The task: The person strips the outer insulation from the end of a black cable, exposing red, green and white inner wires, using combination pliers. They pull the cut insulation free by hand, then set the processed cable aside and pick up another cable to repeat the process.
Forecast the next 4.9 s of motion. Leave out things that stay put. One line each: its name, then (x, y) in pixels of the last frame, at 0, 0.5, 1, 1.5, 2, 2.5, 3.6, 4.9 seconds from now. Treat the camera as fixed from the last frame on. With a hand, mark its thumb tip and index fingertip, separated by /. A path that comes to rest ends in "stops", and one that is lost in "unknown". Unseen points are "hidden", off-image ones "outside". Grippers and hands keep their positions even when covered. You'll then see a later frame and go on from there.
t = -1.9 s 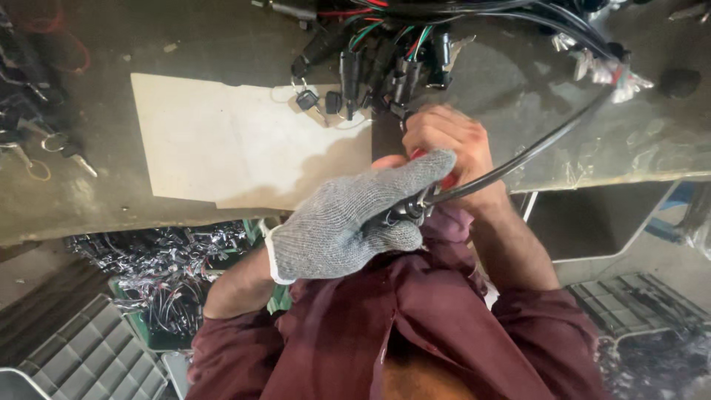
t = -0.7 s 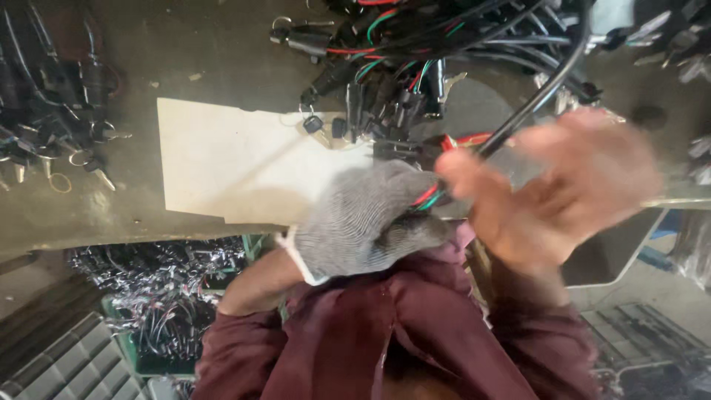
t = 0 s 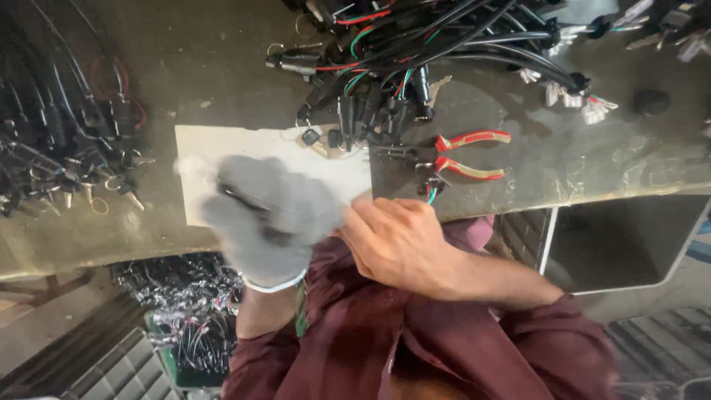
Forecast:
red and yellow combination pliers: (447, 153) (447, 153) (447, 153) (447, 153) (447, 153) (447, 153) (442, 154) (414, 187)
black cable with ignition switch: (322, 222) (483, 292) (369, 117) (286, 205) (287, 169) (330, 128) (303, 107) (435, 138)
left hand: (255, 231)/(267, 193) (471, 311)/(477, 290) (349, 171)/(376, 164) (366, 206)/(342, 175) (385, 205)/(366, 175) (387, 204)/(390, 149) (329, 167)/(332, 143) (398, 216)/(370, 151)
right hand: (324, 225)/(335, 209) (655, 382)/(506, 318) (459, 116)/(453, 75) (385, 192)/(386, 155) (395, 199)/(381, 164) (389, 199)/(382, 206) (433, 184)/(466, 136) (398, 186)/(411, 167)

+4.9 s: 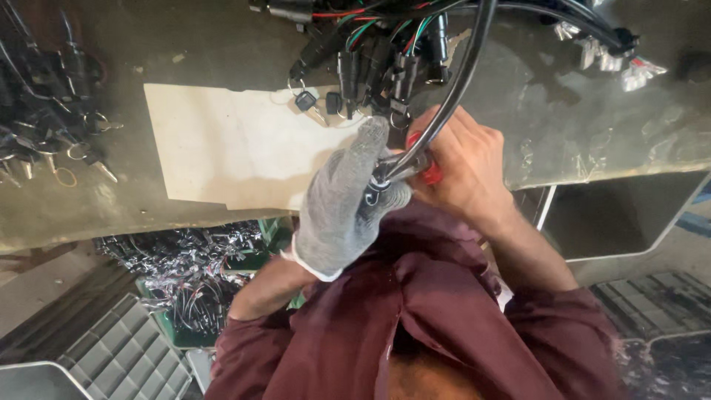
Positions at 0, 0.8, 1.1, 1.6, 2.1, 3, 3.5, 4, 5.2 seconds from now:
red and yellow combination pliers: (422, 161) (430, 164) (445, 179) (439, 139) (459, 116) stops
black cable with ignition switch: (450, 106) (473, 101) (491, 186) (354, 147) hidden hidden hidden hidden hidden
black cable with ignition switch: hidden hidden hidden hidden hidden (388, 120) (331, 171) (562, 281) (299, 190)
left hand: (403, 192)/(376, 120) (406, 190)/(394, 115) (416, 244)/(438, 161) (365, 170)/(360, 113) (306, 95)/(249, 25) (407, 209)/(404, 171) (371, 205)/(393, 199) (518, 310)/(533, 278) (383, 171)/(375, 153)
right hand: (402, 158)/(418, 138) (406, 151)/(426, 134) (384, 168)/(423, 152) (404, 141)/(446, 112) outside (425, 188)/(426, 115) (395, 201)/(410, 161) (616, 358)/(597, 314) (391, 156)/(396, 121)

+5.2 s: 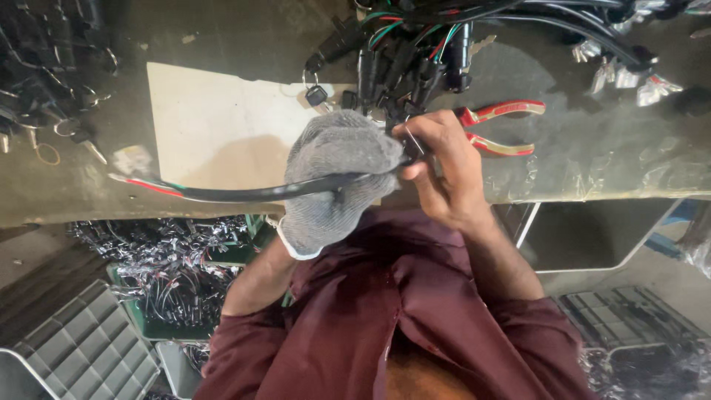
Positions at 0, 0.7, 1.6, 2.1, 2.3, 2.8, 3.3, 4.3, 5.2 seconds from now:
red and yellow combination pliers: (473, 127) (473, 127) (473, 127) (473, 127) (473, 127) (480, 168) (442, 164) (436, 176) (464, 125)
black cable with ignition switch: (306, 188) (299, 143) (310, 162) (402, 79) (355, 74) (482, 132) (486, 128) (479, 123) (89, 29)
left hand: (394, 175)/(388, 156) (398, 182)/(388, 124) (403, 236)/(429, 190) (412, 164)/(421, 125) (366, 145)/(385, 118) (394, 198)/(423, 175) (403, 216)/(402, 140) (408, 191)/(400, 123) (272, 96)/(213, 40)
right hand: (401, 160)/(409, 125) (402, 173)/(408, 133) (406, 221)/(371, 194) (413, 189)/(429, 127) (418, 185)/(475, 117) (452, 180)/(454, 166) (401, 152)/(439, 138) (416, 174)/(434, 149) (483, 33)/outside

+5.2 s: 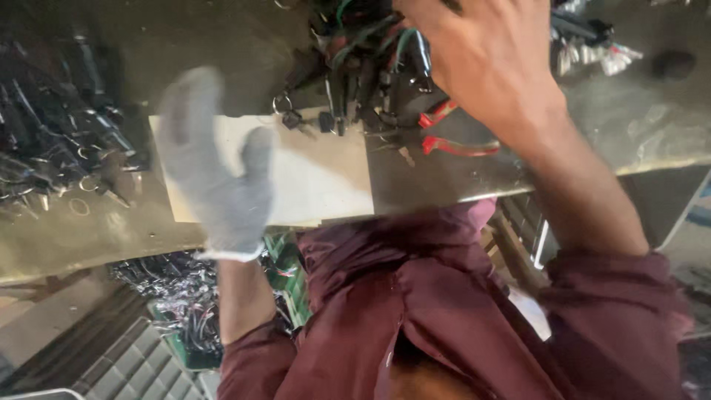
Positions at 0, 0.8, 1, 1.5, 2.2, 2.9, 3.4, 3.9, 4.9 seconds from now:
black cable with ignition switch: hidden (475, 127) (339, 203) (312, 200) (477, 240) (309, 184) (298, 180) (300, 175) (309, 259)
left hand: (255, 128)/(195, 88) (406, 202)/(404, 177) (404, 208)/(399, 171) (315, 236)/(349, 205) (448, 256)/(442, 235) (374, 183)/(361, 162) (394, 189)/(372, 159) (388, 190)/(370, 152) (376, 251)/(383, 218)
right hand: (437, 39)/(404, 7) (486, 167)/(457, 101) (422, 236)/(389, 197) (377, 225)/(395, 193) (706, 258)/outside (402, 179)/(396, 143) (400, 179)/(395, 145) (389, 188)/(387, 151) (373, 241)/(361, 240)

